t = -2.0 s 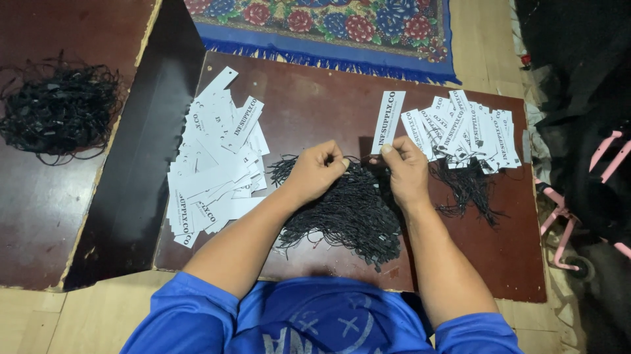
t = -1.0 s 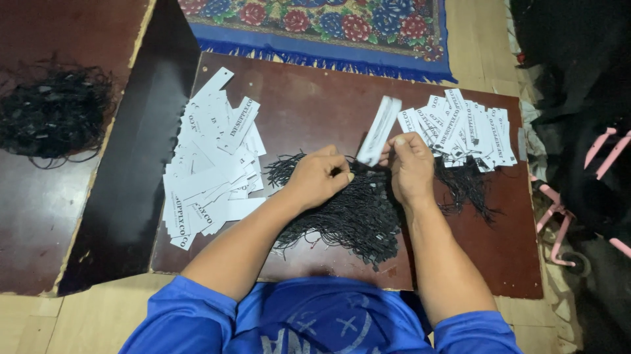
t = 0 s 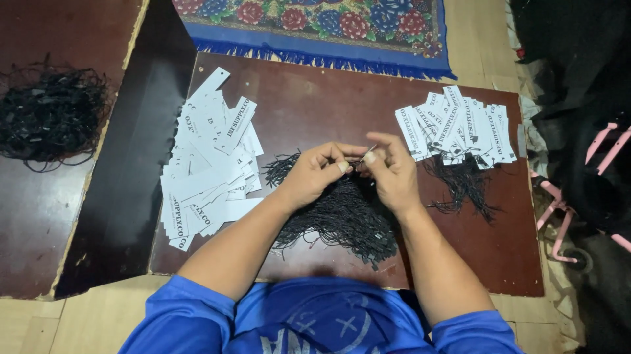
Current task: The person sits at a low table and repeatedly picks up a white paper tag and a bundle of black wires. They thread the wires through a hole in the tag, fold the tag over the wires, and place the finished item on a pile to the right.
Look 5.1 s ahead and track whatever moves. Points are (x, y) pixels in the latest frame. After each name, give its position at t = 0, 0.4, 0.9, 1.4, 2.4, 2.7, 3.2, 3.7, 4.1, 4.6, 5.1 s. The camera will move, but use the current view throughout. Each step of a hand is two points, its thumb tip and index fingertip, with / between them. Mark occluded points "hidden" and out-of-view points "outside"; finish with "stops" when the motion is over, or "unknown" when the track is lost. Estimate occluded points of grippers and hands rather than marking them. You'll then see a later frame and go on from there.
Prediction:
white paper tag: (367, 153) (391, 123) (448, 111) (538, 139) (503, 172) (504, 171) (500, 180) stops
left hand: (348, 164)/(345, 170) (346, 167)/(342, 170) (357, 189)/(354, 187) (352, 182)/(356, 180) (349, 172)/(353, 168) (348, 172)/(352, 167) (348, 173)/(350, 169) (347, 171)/(349, 166) (341, 156)/(347, 152) (343, 161)/(348, 151) (344, 171)/(347, 159)
right hand: (370, 155)/(370, 137) (393, 142)/(388, 141) (436, 135)/(461, 117) (510, 165)/(518, 154) (509, 198)/(511, 191) (511, 196)/(513, 190) (519, 190)/(530, 182) (396, 153)/(393, 143) (386, 157)/(382, 151) (379, 161)/(378, 158) (378, 164)/(377, 161)

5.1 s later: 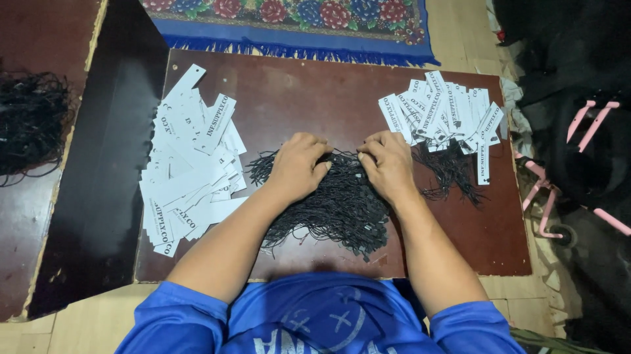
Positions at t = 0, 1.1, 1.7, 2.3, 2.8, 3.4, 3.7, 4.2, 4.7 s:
left hand: (327, 164)/(330, 152) (326, 164)/(330, 153) (328, 164)/(329, 153) (335, 167)/(336, 162) (322, 153)/(328, 145) (327, 157)/(334, 144) (333, 161)/(346, 150) (322, 151)/(323, 148) (314, 146)/(306, 146)
right hand: (361, 155)/(361, 152) (377, 144)/(372, 142) (371, 153)/(374, 154) (354, 158)/(354, 160) (360, 153)/(361, 147) (349, 159)/(351, 163) (339, 167)/(343, 162) (354, 154)/(356, 157) (359, 153)/(361, 155)

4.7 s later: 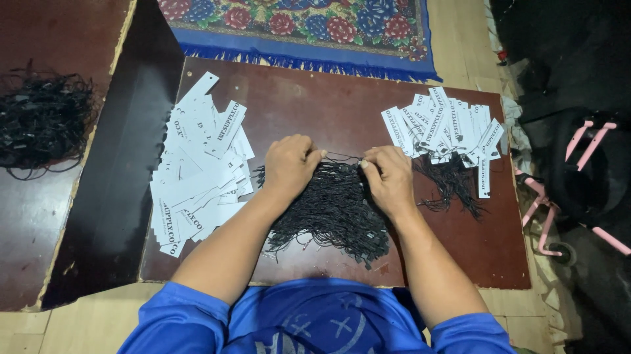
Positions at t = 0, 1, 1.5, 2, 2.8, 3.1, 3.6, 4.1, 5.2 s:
white paper tag: (226, 129) (226, 129) (226, 129) (226, 129) (226, 129) (226, 129) (226, 129) (226, 129) (221, 110)
black string loop: (343, 156) (347, 158) (340, 168) (348, 171) (349, 171) (347, 170) (347, 168) stops
left hand: (321, 153)/(313, 154) (324, 155)/(320, 152) (339, 172)/(344, 160) (343, 176)/(345, 169) (344, 177)/(343, 178) (342, 173)/(341, 178) (341, 171)/(337, 177) (308, 140)/(303, 142) (218, 122)/(212, 121)
right hand: (364, 161)/(366, 164) (373, 156)/(373, 155) (343, 179)/(343, 170) (345, 177)/(347, 178) (346, 174)/(347, 177) (344, 175)/(345, 178) (345, 175)/(347, 178) (349, 172)/(350, 173) (350, 169)/(350, 173)

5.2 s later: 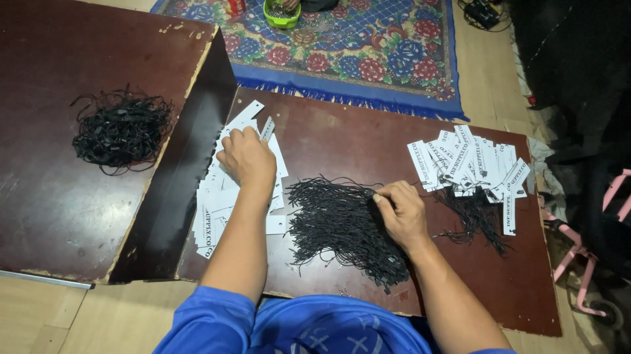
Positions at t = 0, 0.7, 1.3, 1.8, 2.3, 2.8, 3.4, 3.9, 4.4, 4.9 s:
white paper tag: (265, 134) (266, 130) (315, 149) (347, 165) (370, 186) (369, 182) (365, 182) (358, 178) (370, 200) (367, 205)
left hand: (260, 144)/(256, 142) (263, 139)/(261, 139) (312, 153)/(318, 142) (339, 164)/(352, 158) (358, 189)/(370, 180) (365, 199)/(373, 169) (368, 196)/(374, 168) (365, 184)/(363, 154) (368, 198)/(376, 179) (370, 201)/(380, 182)
right hand: (376, 194)/(376, 198) (376, 195)/(376, 197) (376, 194)/(377, 198) (376, 194)/(377, 196) (384, 186)/(384, 190) (389, 187)/(387, 189) (385, 191)/(383, 192) (373, 200)/(371, 203) (374, 200)/(373, 201) (379, 193)/(377, 197)

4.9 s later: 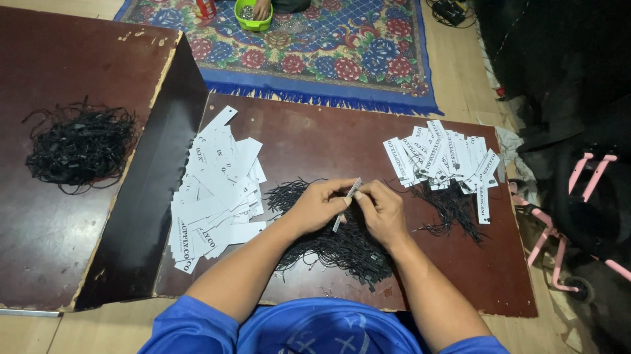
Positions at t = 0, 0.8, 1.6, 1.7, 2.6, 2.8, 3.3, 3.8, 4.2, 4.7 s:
white paper tag: (346, 205) (344, 208) (344, 208) (344, 208) (344, 208) (343, 208) (343, 209) (341, 200) (342, 191) (335, 194)
left hand: (349, 200)/(358, 180) (348, 202)/(358, 185) (348, 204)/(358, 186) (348, 204)/(359, 186) (347, 203)/(357, 183) (348, 205)/(359, 187) (349, 207)/(360, 188) (342, 196)/(352, 178) (342, 196)/(350, 182) (343, 197)/(342, 199)

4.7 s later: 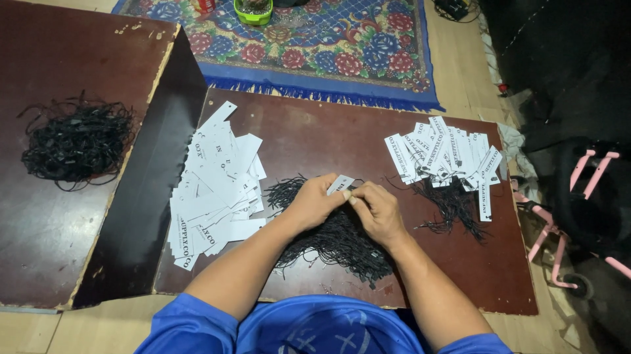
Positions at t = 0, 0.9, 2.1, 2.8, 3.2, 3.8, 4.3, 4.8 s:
white paper tag: (336, 191) (335, 192) (332, 196) (334, 208) (338, 208) stops
left hand: (344, 194)/(343, 196) (347, 194)/(345, 197) (334, 176)/(350, 180) (342, 193)/(355, 179) (352, 193)/(355, 182) stops

